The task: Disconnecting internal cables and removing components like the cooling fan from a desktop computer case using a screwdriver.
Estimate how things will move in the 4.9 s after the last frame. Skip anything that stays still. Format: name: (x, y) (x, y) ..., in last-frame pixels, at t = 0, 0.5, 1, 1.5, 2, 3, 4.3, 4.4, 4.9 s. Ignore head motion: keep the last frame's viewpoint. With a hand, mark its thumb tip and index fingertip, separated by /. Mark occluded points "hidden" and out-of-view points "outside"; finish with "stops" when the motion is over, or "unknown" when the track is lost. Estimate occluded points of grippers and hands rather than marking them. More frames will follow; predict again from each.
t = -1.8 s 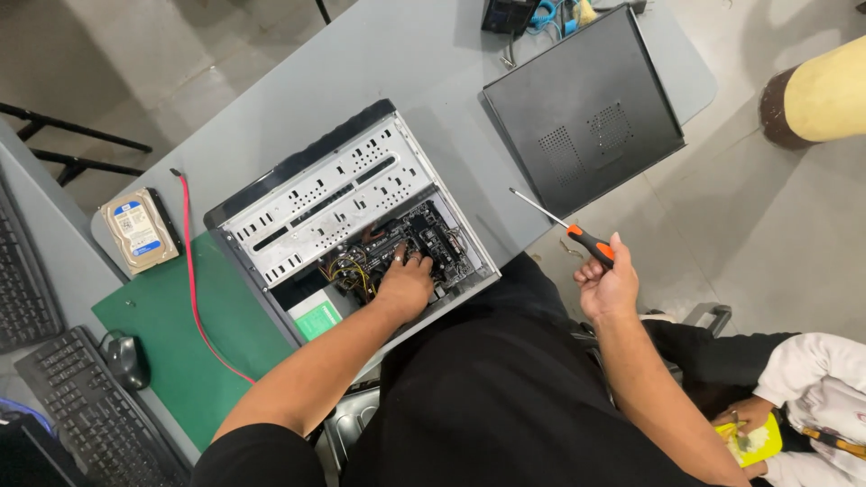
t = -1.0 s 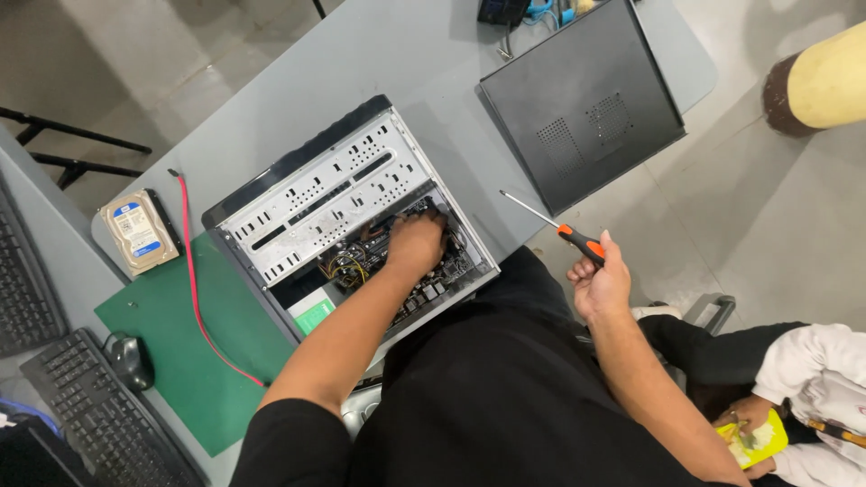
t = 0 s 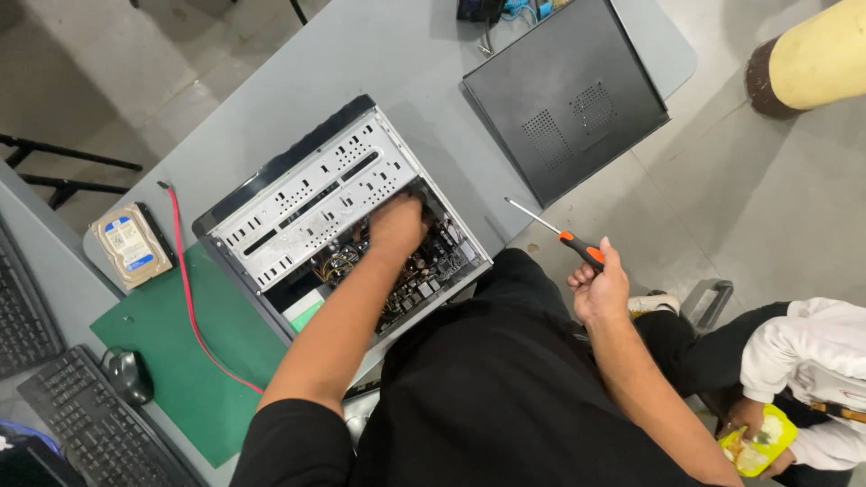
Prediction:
orange and black screwdriver: (566, 237) (565, 195) (450, 231) (443, 230) (481, 235) (492, 237) (504, 188) (501, 187) (492, 185)
left hand: (423, 231)/(415, 220) (369, 282)/(358, 271) (394, 288)/(375, 255) (400, 282)/(385, 245) (397, 281)/(391, 246) (388, 285)/(402, 255) (400, 286)/(399, 251) (401, 286)/(399, 254) (407, 281)/(395, 242)
right hand: (606, 237)/(595, 263) (620, 194)/(591, 201) (478, 208)/(477, 207) (463, 205)/(466, 209) (514, 209)/(507, 218) (531, 212)/(521, 221) (536, 150)/(523, 167) (531, 148)/(518, 164) (520, 145)/(508, 163)

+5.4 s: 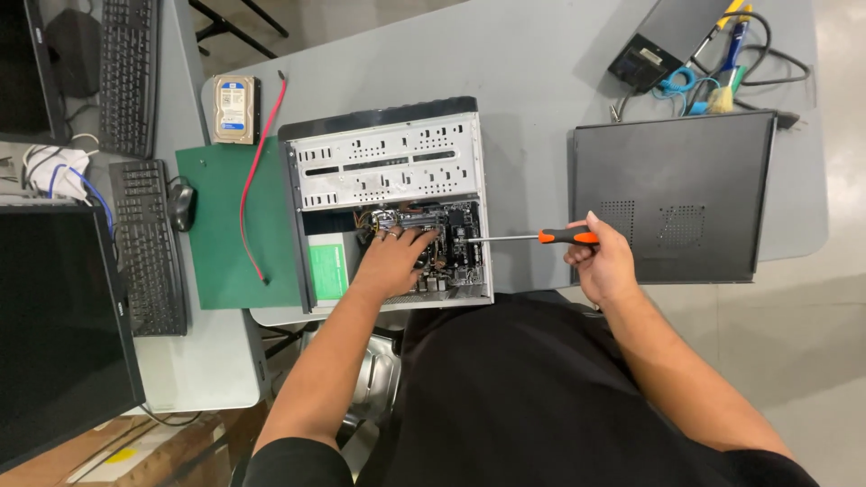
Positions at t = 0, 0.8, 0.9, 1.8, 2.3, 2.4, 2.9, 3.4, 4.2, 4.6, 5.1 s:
orange and black screwdriver: (547, 237) (607, 239) (600, 253) (523, 233) (528, 207) (537, 202) (494, 215) (494, 299) (329, 317) (324, 310) (325, 309)
black cooling fan with heatsink: hidden (369, 260) (328, 272) (320, 291) (329, 260) (329, 251) (315, 249) (296, 296) (353, 294) stops
open desktop computer case: (387, 204) (387, 204) (387, 204) (404, 196) (410, 172) (414, 164) (391, 173) (405, 181) stops
left hand: (419, 270)/(433, 233) (380, 280)/(356, 227) (331, 278)/(298, 243) (323, 296)/(300, 261) (329, 264)/(329, 228) (328, 252)/(333, 225) (311, 250)/(305, 220) (303, 305)/(291, 279) (358, 313)/(349, 277) stops
right hand: (589, 216)/(568, 227) (623, 185)/(613, 211) (571, 212)/(571, 212) (501, 232)/(524, 259) (506, 198)/(544, 219) (516, 192)/(549, 220) (472, 199)/(505, 227) (488, 280)/(490, 294) (332, 322)/(335, 313) (327, 312)/(329, 304) (328, 313)/(333, 305)

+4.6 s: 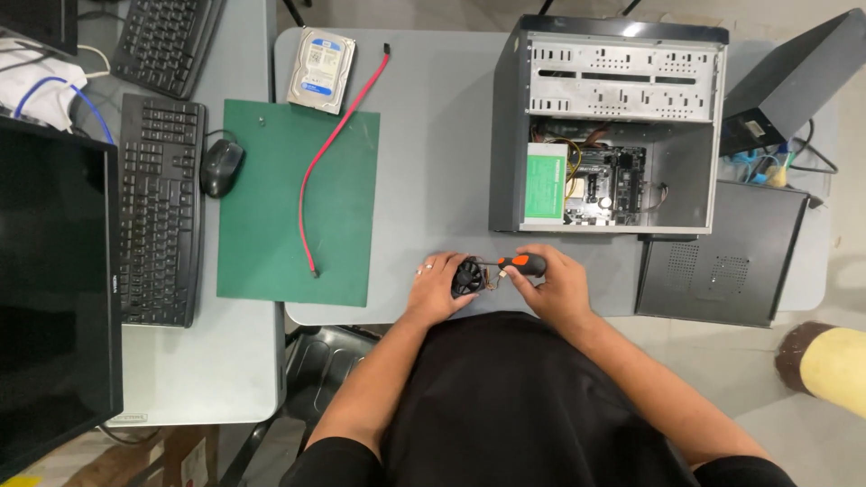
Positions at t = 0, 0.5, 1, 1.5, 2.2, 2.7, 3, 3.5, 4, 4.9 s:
right hand: (509, 264)/(520, 252) (509, 268)/(522, 255) (507, 270)/(516, 256) (519, 283)/(527, 268) (516, 274)/(525, 259) (503, 275)/(518, 266) (505, 288)/(507, 267) (505, 281)/(509, 235) (514, 272)/(506, 243) (509, 276)/(513, 249)

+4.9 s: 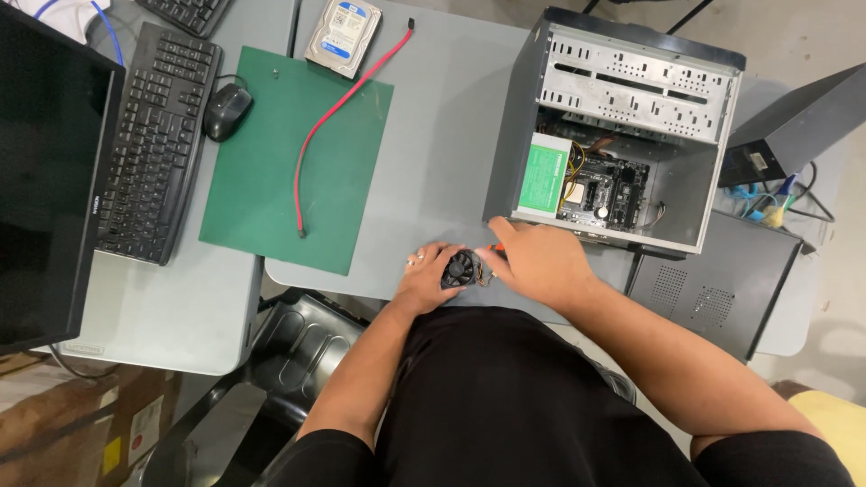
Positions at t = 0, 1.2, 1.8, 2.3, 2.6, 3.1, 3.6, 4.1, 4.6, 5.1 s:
orange and black screwdriver: (498, 246) (510, 279) (512, 279) (511, 281) (506, 286) (500, 295) (495, 304) (501, 288) (500, 290) (494, 284)
right hand: (490, 255)/(500, 231) (534, 290)/(529, 275) (535, 293)/(532, 281) (536, 299)/(530, 286) (523, 304)/(519, 292) (486, 307)/(482, 283) (497, 316)/(489, 288) (492, 316)/(496, 265) (483, 315)/(492, 263) (499, 290)/(501, 267)

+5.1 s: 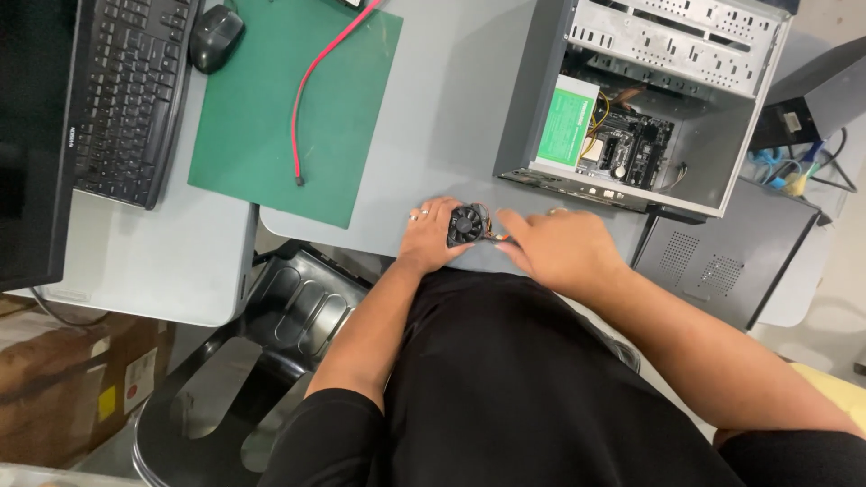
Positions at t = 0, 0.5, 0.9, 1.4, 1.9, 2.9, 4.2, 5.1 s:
orange and black screwdriver: (506, 239) (518, 252) (525, 259) (532, 267) (533, 246) (475, 215) (461, 215) (464, 216)
right hand: (512, 246)/(514, 223) (519, 265)/(509, 239) (533, 261)/(539, 247) (530, 268)/(535, 269) (559, 260)/(548, 239) (462, 222)/(481, 210) (482, 235)/(463, 209) (472, 227)/(457, 207)

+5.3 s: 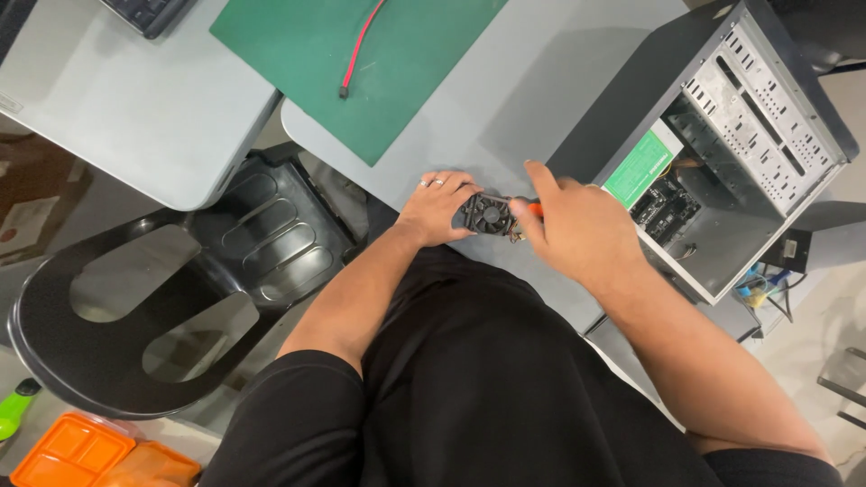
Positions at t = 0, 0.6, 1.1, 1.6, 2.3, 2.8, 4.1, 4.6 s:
orange and black screwdriver: (532, 208) (509, 207) (507, 206) (523, 208) (532, 216) (526, 239) (522, 252) (496, 257)
black cooling fan with heatsink: (489, 214) (481, 215) (467, 208) (474, 212) (482, 212) stops
right hand: (525, 208)/(535, 174) (514, 216)/(515, 185) (499, 226)/(507, 177) (523, 208)/(532, 187) (562, 244)/(550, 242) (552, 268)/(544, 263) (523, 264)/(519, 243) (489, 262)/(508, 257)

